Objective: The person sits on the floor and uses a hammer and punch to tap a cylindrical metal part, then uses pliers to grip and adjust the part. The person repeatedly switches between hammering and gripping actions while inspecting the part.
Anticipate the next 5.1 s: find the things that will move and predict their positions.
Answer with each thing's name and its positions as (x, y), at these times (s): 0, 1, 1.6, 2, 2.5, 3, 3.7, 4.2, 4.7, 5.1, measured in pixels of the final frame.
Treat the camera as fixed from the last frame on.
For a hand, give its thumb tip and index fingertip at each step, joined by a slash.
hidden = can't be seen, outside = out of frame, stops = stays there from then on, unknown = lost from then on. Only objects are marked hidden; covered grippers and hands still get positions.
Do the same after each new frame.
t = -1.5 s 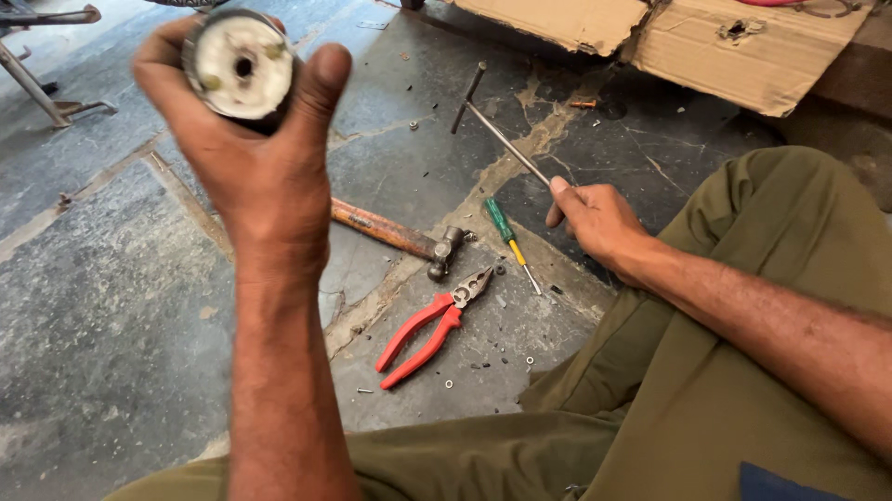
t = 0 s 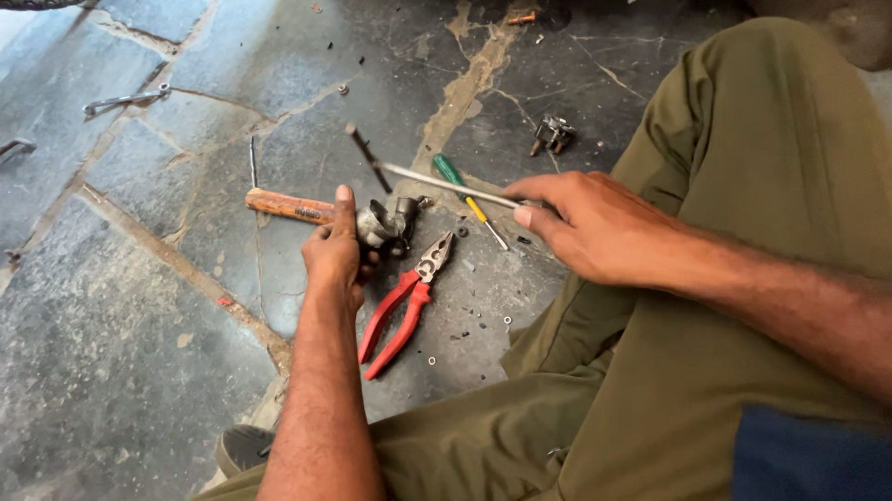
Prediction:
cylindrical metal part: (372, 227) (387, 217) (382, 206) (382, 203) (393, 202) (395, 216) hidden hidden hidden hidden
T-handle socket wrench: (474, 192) (471, 210) (479, 216) (479, 228) (474, 240) (515, 248) (497, 259) (500, 272) stops
red-handled pliers: (408, 296) (408, 296) (408, 296) (408, 296) (408, 296) (408, 296) (411, 289) (443, 257) (532, 156) (560, 117)
left hand: (346, 188)/(359, 225) (360, 191)/(348, 195) (379, 194)/(375, 181) (402, 196)/(389, 183) (399, 194)/(387, 176) (400, 207)/(395, 192) (397, 201)/(400, 184) (400, 205)/(405, 191) stops
right hand: (517, 213)/(503, 192) (527, 233)/(498, 208) (523, 235)/(498, 209) (517, 259)/(497, 235) (509, 280)/(501, 248) outside (464, 272)/(426, 248) (493, 236)/(477, 218) (556, 71)/(533, 102) (562, 48)/(539, 89)

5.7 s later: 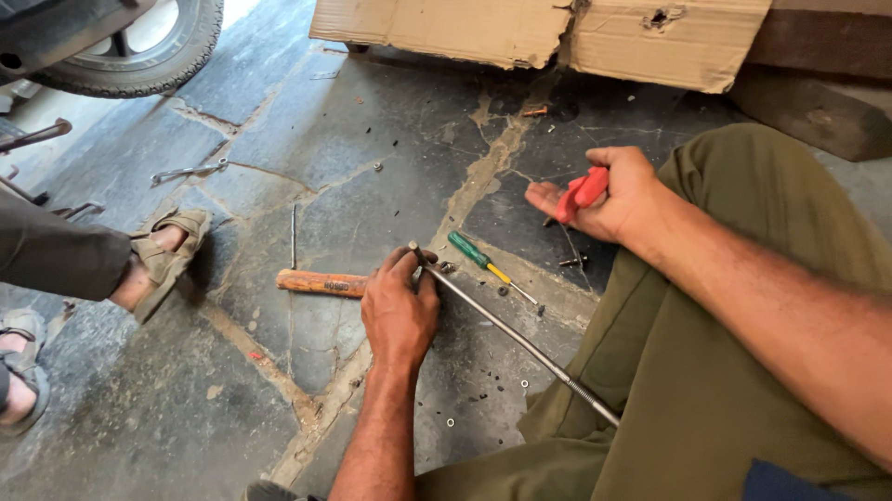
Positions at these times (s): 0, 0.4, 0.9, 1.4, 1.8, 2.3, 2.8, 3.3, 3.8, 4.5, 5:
red-handled pliers: (581, 193) (577, 200) (566, 212) (558, 213) (538, 230) (530, 240) stops
right hand: (590, 158)/(566, 184) (571, 163)/(570, 177) (551, 188)/(559, 185) (546, 189)/(539, 200) (524, 193)/(527, 216) (511, 214)/(522, 232) (508, 227)/(523, 234) stops

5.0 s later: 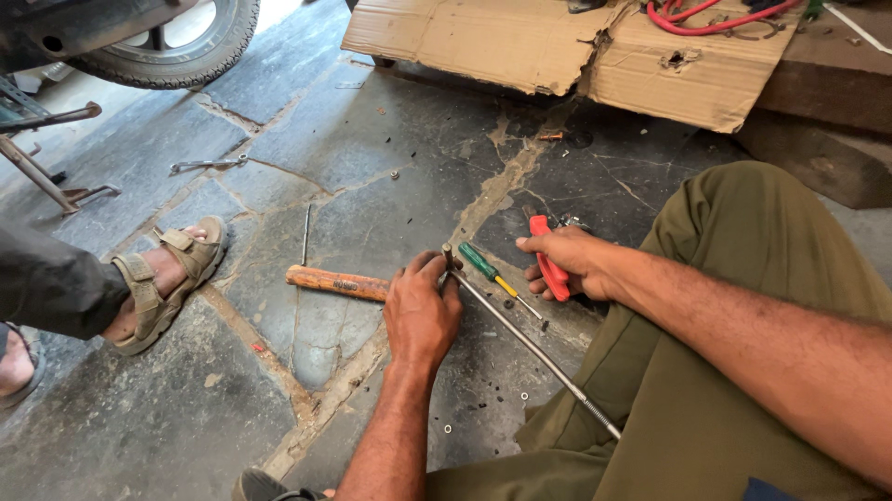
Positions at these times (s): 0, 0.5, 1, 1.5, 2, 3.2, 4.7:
T-handle socket wrench: (531, 347) (531, 345) (531, 346) (532, 347) (509, 323) (521, 339) (540, 260)
red-handled pliers: (546, 252) (547, 252) (546, 253) (546, 255) (473, 220) (487, 219) (506, 272)
left hand: (450, 279)/(454, 264) (451, 279)/(455, 264) (450, 279)/(455, 265) (451, 278)/(454, 264) (450, 274)/(449, 259) (445, 277)/(448, 263) (418, 220)/(350, 192)
right hand: (521, 242)/(532, 251) (523, 242)/(535, 250) (521, 243)/(533, 251) (527, 231)/(528, 252) (480, 255)/(474, 246) (491, 231)/(516, 230) (523, 242)/(511, 255)

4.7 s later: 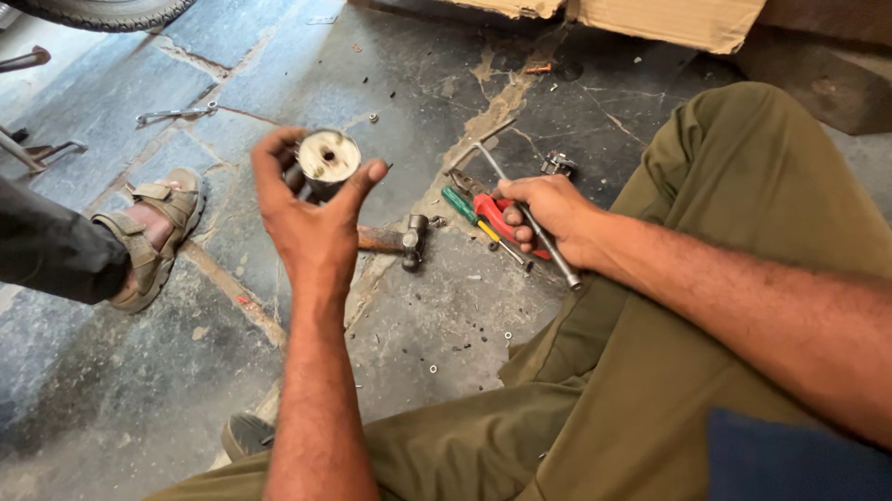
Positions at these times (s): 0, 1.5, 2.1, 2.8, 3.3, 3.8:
cylindrical metal part: (329, 161) (132, 183) (198, 163) (246, 122) (218, 139) (265, 125)
T-handle socket wrench: (523, 206) (498, 174) hidden hidden (283, 117) hidden
left hand: (383, 166)/(307, 138) (71, 179)/(76, 114) (153, 189)/(174, 101) (199, 136)/(220, 70) (126, 102)/(200, 90) (325, 83)/(256, 95)
right hand: (504, 188)/(493, 203) (489, 189)/(482, 155) (210, 77)/(189, 52) unknown

